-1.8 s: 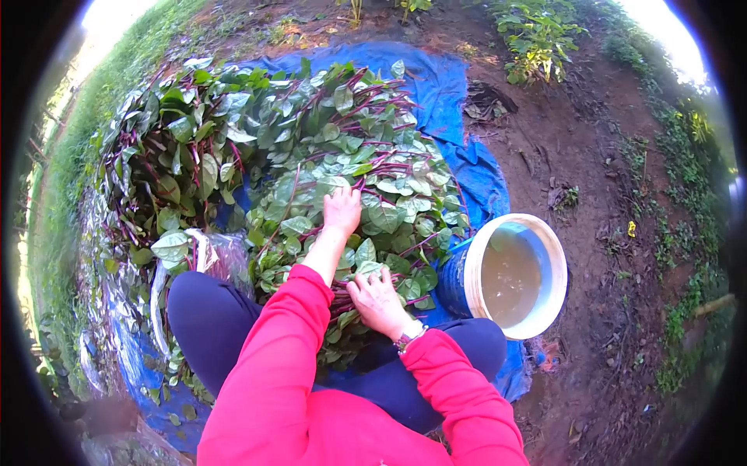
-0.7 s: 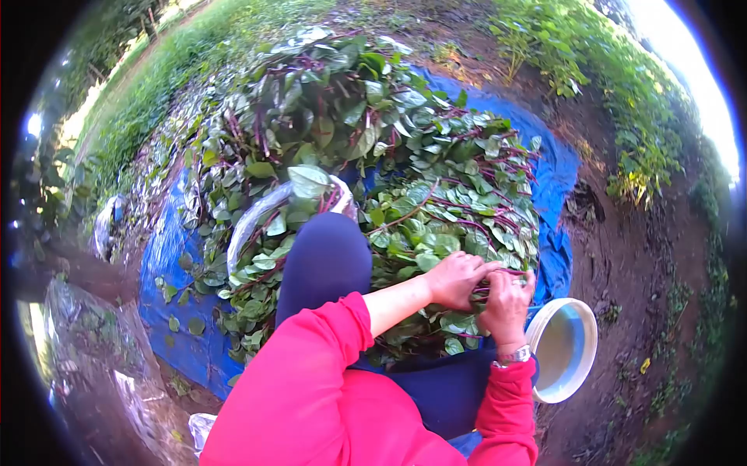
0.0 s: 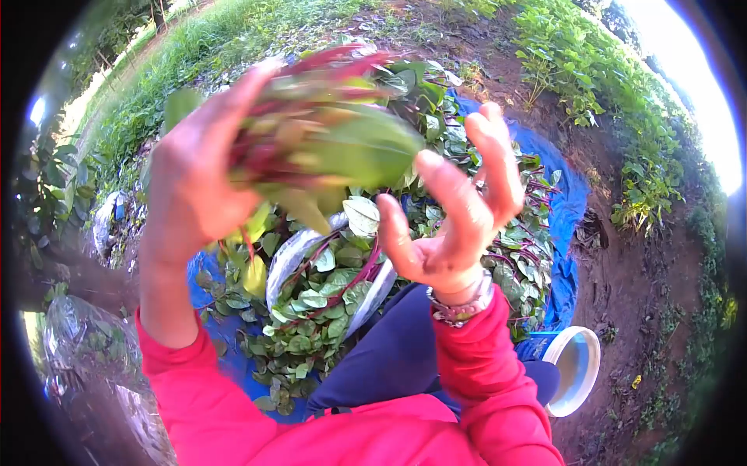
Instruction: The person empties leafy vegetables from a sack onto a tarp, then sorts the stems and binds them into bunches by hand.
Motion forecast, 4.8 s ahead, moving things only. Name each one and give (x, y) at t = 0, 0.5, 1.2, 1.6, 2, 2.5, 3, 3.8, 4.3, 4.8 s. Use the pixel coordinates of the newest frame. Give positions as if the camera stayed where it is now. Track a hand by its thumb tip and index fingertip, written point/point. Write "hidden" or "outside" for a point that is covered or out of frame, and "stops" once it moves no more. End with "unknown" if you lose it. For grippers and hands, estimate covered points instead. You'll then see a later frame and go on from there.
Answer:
bunch of red-stemmed spinach: (298, 134) (314, 261) (339, 267) (326, 262) (315, 264) (302, 271) (321, 283) hidden hidden hidden
clear plastic bag: (333, 266) (366, 267) (334, 254) (343, 252) (338, 249) (353, 246) (347, 242) (328, 238) stops
left hand: (261, 160)/(276, 61) (294, 250)/(308, 225) (334, 280)/(342, 239) (333, 251)/(333, 215) (332, 225)/(336, 215) (347, 264)/(333, 229) (318, 245)/(313, 228) (477, 259)/(506, 240) (489, 252)/(504, 244) (449, 299)/(467, 280)
right hand: (399, 190)/(412, 156) (382, 222)/(384, 214) (362, 204)/(358, 203) (359, 208)/(355, 202) (345, 218)/(341, 215) (302, 229)/(303, 224) (310, 239)/(306, 236) (492, 322)/(497, 301) (485, 348)/(490, 332) (502, 367)/(507, 359)

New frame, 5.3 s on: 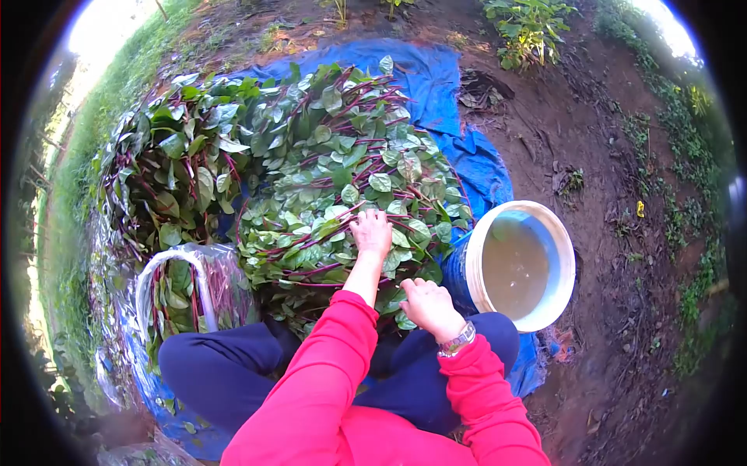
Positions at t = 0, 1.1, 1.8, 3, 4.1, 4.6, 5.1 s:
bunch of red-stemmed spinach: hidden hidden hidden hidden (348, 347) (347, 324) (356, 332)
left hand: (389, 222)/(379, 215) (350, 338)/(349, 321) (352, 328)/(358, 320) (315, 229)/(315, 223) (330, 299)/(335, 289) (323, 330)/(334, 319) (323, 285)/(331, 270)
right hand: (402, 304)/(408, 289) (412, 300)/(417, 285) (414, 295)/(419, 282) (395, 321)/(400, 306) (355, 352)/(367, 343) (367, 322)/(363, 309) (367, 335)/(364, 333)

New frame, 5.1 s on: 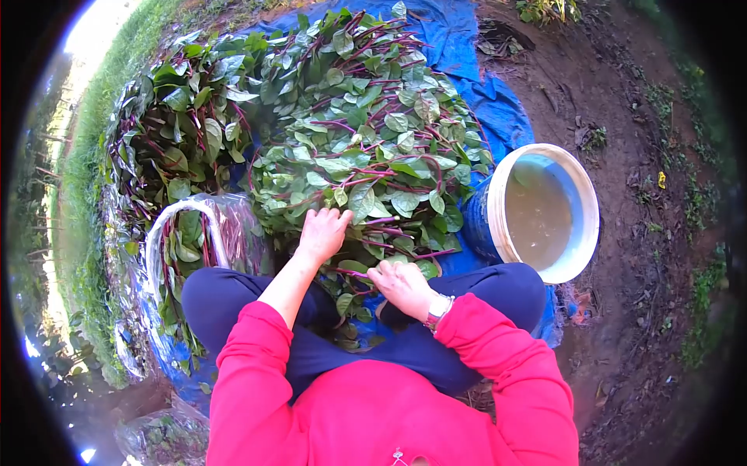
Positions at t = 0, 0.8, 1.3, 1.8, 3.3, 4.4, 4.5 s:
left hand: (337, 227)/(346, 211) (349, 210)/(340, 196) (344, 254)/(347, 249) (351, 244)/(350, 232) (346, 221)/(351, 210) (314, 239)/(318, 228) (318, 254)/(324, 242)
right hand: (383, 279)/(379, 276) (379, 280)/(378, 272) (379, 283)/(374, 275) (380, 288)/(377, 282) (377, 272)/(372, 261) (375, 279)/(372, 272) (373, 276)/(368, 268)

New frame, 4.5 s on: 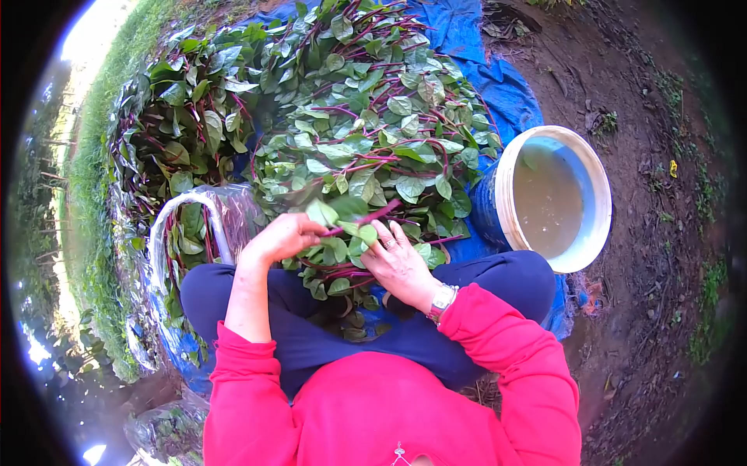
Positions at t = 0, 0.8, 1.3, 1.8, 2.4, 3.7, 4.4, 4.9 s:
bunch of red-stemmed spinach: (362, 267) (386, 262) (382, 268) (377, 272) (370, 271) (381, 258) (372, 258) (376, 264)
left hand: (319, 242)/(326, 230) (385, 226)/(391, 216) (368, 214)/(371, 210) (374, 214)/(374, 212) (374, 240)/(377, 233) (383, 210)/(384, 207) (357, 245)/(359, 238) (372, 225)/(378, 219)
right hand: (376, 264)/(371, 256) (395, 256)/(395, 249) (388, 264)/(389, 261) (385, 270)/(385, 264) (385, 267)/(384, 260) (391, 252)/(391, 247) (385, 257)/(381, 239) (383, 261)/(380, 253)

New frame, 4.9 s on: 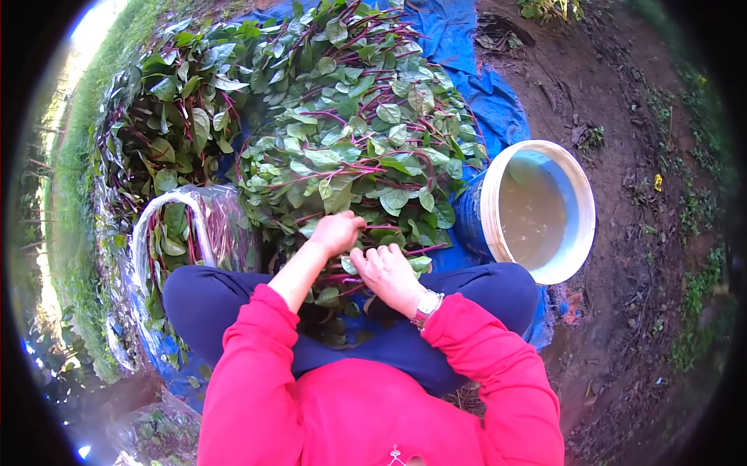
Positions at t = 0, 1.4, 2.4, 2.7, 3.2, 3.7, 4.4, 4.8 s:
bunch of red-stemmed spinach: (360, 273) (363, 259) (356, 270) (355, 263) (352, 262) (357, 253) (350, 253) (348, 264)
left hand: (356, 233)/(362, 226) (361, 173)/(354, 162) (363, 227)/(359, 215) (362, 229)/(364, 220) (346, 159)/(347, 145) (346, 140)/(351, 141) (330, 225)/(338, 221) (303, 188)/(304, 177)
right hand: (367, 269)/(364, 261) (371, 245)/(367, 233) (365, 259)/(364, 254) (369, 251)/(369, 243) (366, 246)/(364, 240) (377, 240)/(359, 212) (381, 243)/(365, 218) (371, 260)/(359, 243)

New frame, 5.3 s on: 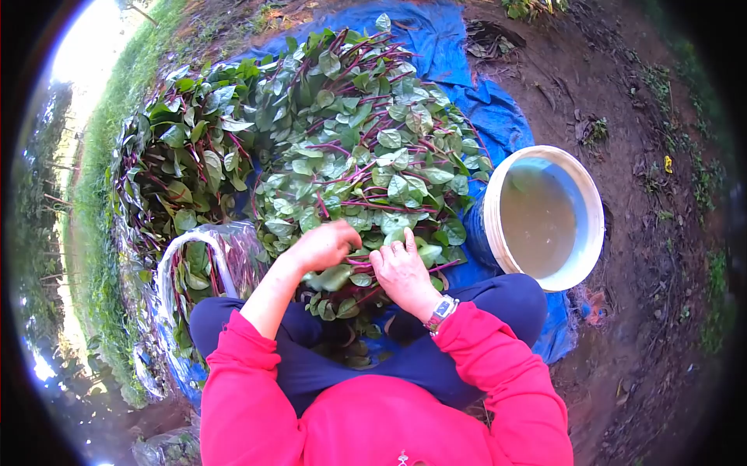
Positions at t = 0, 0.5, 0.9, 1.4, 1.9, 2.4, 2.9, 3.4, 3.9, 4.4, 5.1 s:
left hand: (345, 247)/(354, 240) (295, 196)/(308, 182) (341, 192)/(339, 188) (379, 242)/(378, 240) (367, 195)/(366, 190) (367, 214)/(367, 209) (361, 248)/(374, 243) (370, 198)/(371, 189) (332, 193)/(334, 186) (329, 258)/(345, 252) (367, 223)/(376, 214)
right hand: (383, 266)/(381, 258) (387, 269)/(381, 256) (393, 270)/(388, 254) (388, 259)/(387, 245) (390, 267)/(389, 256) (384, 268)/(382, 258) (389, 257)/(388, 246) (388, 264)/(385, 250) (390, 264)/(390, 253) (384, 267)/(381, 253) (384, 270)/(383, 257)

